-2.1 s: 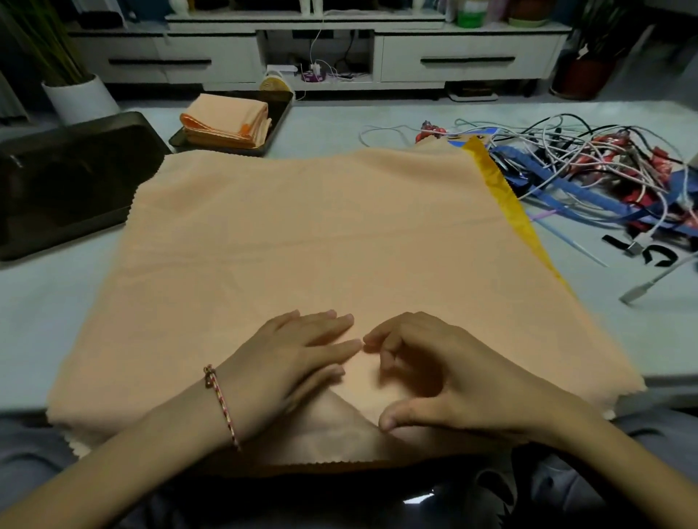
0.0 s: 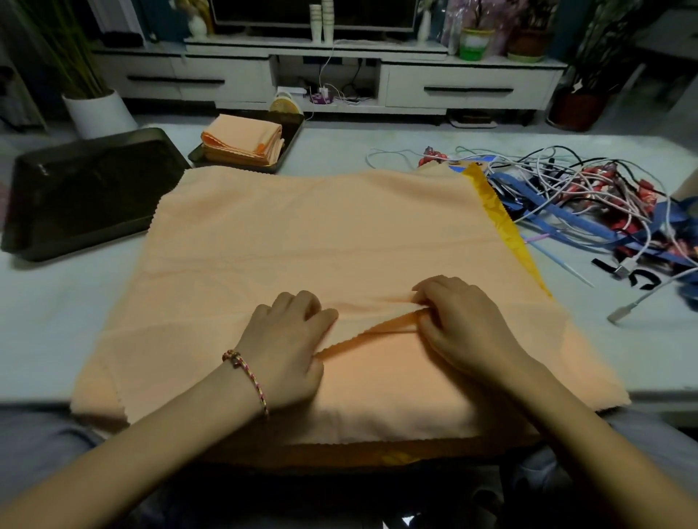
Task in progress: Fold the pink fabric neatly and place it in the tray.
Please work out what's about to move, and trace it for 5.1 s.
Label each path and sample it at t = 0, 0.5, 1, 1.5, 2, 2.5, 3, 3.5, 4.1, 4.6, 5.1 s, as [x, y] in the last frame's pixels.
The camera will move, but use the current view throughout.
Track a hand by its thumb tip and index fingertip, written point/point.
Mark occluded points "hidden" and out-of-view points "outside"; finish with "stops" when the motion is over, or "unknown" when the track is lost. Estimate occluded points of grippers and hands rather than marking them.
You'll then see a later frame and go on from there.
peach-pink fabric sheet: [344, 284] [342, 317] [340, 356] [334, 295] [338, 292] [331, 281] [313, 286] [321, 290] [327, 292] [335, 290] [333, 292]

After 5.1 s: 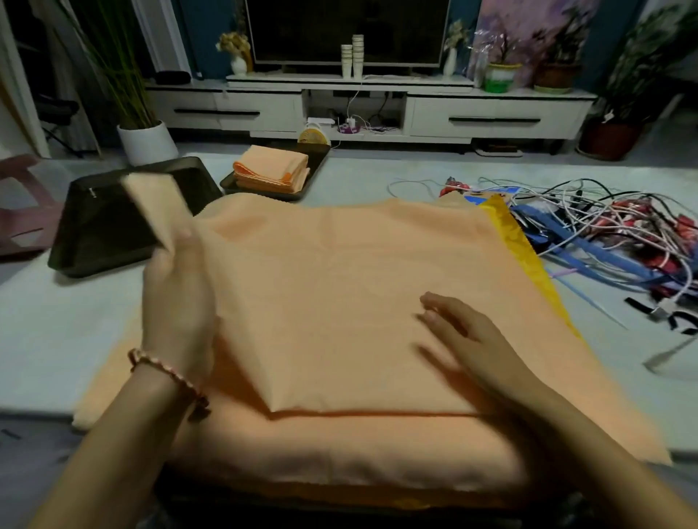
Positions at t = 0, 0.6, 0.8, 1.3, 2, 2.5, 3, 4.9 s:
peach-pink fabric sheet: [349, 322] [416, 322] [415, 317] [434, 327] [416, 320] [414, 324] [419, 319] [409, 335]
left hand: [184, 212]/[215, 229] [481, 389]/[483, 323] [432, 378]/[439, 349] [329, 385]/[367, 352] [388, 377]/[378, 349] [387, 380]/[377, 345] [373, 380]/[369, 345] [330, 308]/[327, 322]
right hand: [424, 309]/[412, 301] [481, 302]/[483, 293] [487, 314]/[493, 286] [505, 328]/[497, 299] [390, 358]/[381, 335] [451, 365]/[439, 311] [366, 332]/[367, 303] [496, 345]/[491, 337]

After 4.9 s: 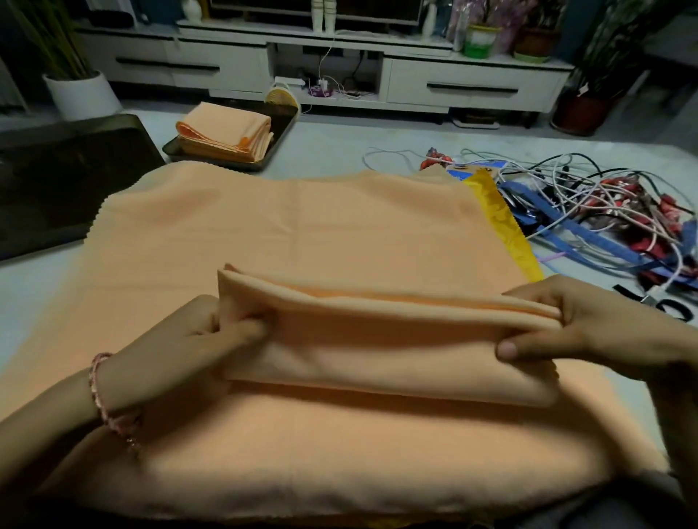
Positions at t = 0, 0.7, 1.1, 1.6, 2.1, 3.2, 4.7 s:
peach-pink fabric sheet: [387, 344] [354, 335] [342, 333] [342, 335] [317, 327] [136, 294] [78, 238]
left hand: [289, 317]/[290, 323] [276, 289]/[269, 281] [310, 305]/[310, 274] [299, 292]/[280, 246] [298, 287]/[279, 292] [190, 252]/[214, 288] [145, 261]/[153, 213]
right hand: [492, 358]/[482, 342] [446, 287]/[471, 315] [396, 291]/[399, 264] [403, 331]/[397, 271] [383, 301]/[391, 243] [298, 214]/[293, 229] [229, 253]/[201, 233]

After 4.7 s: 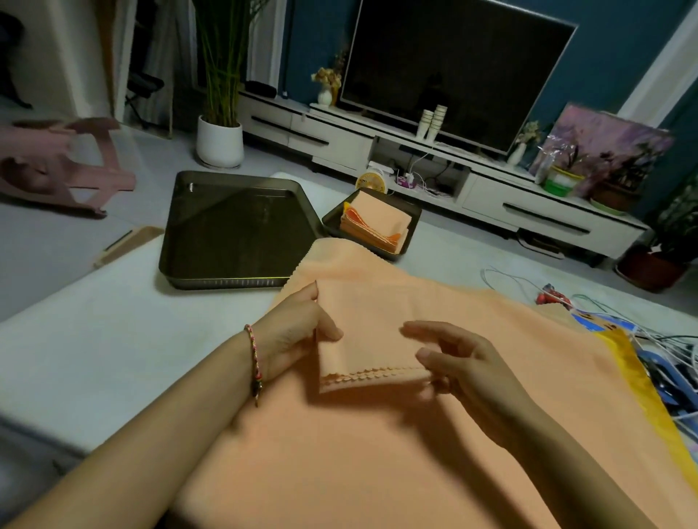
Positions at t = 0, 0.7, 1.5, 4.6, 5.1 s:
peach-pink fabric sheet: [374, 330] [394, 167] [377, 202] stops
peach-pink fabric sheet: [398, 431] [398, 431] [398, 431] [444, 401] [435, 400]
left hand: [336, 332]/[357, 294] [360, 257]/[359, 249] [392, 339]/[395, 321] [370, 300]/[359, 301] [380, 293]/[369, 286]
right hand: [416, 351]/[399, 327] [407, 197]/[409, 178] [451, 325]/[447, 306] [564, 364]/[563, 372] [552, 338]/[566, 354]

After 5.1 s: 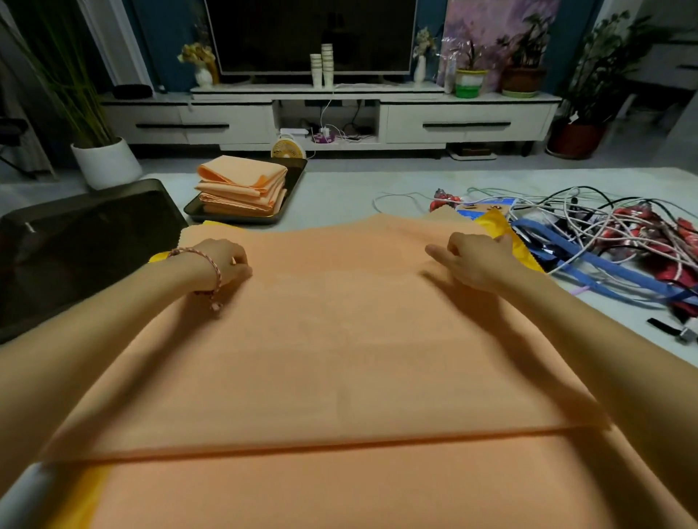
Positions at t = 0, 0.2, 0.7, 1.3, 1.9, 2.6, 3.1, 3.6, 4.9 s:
peach-pink fabric sheet: [338, 349] [341, 354] [344, 358] [342, 374] [357, 374] [356, 375] [403, 305] [452, 354] [436, 359]
right hand: [430, 246]/[452, 255] [435, 266]/[454, 272] [358, 343]/[355, 325] [357, 370]/[354, 348] [321, 427]/[314, 380] [358, 446]/[340, 355] [482, 275]/[431, 295] [512, 340]/[511, 312] [517, 326]/[531, 310]

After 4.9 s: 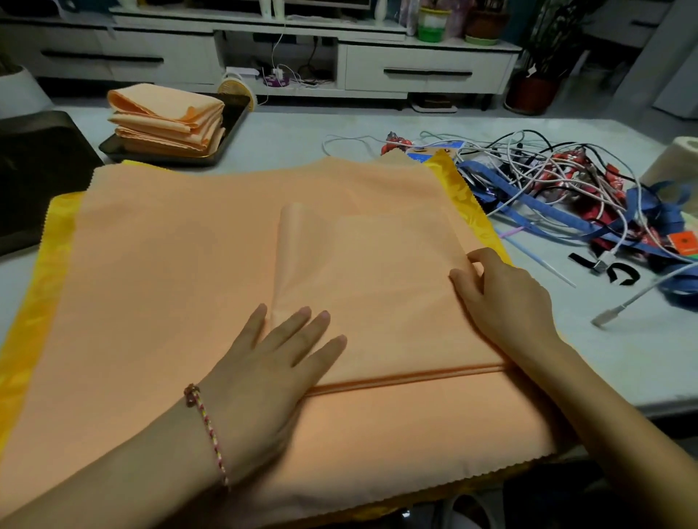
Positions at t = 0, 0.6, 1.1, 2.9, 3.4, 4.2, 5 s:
peach-pink fabric sheet: [376, 294] [382, 286] [387, 285] [384, 295] [369, 304] [354, 300] [356, 299]
left hand: [291, 388]/[320, 349] [364, 345]/[358, 320] [357, 329]/[359, 309] unknown
right hand: [455, 262]/[470, 248] [462, 277]/[467, 248] [368, 329]/[356, 294] [494, 330]/[457, 331] [443, 265]/[456, 237] [378, 275]/[373, 256] [391, 283]/[398, 243]

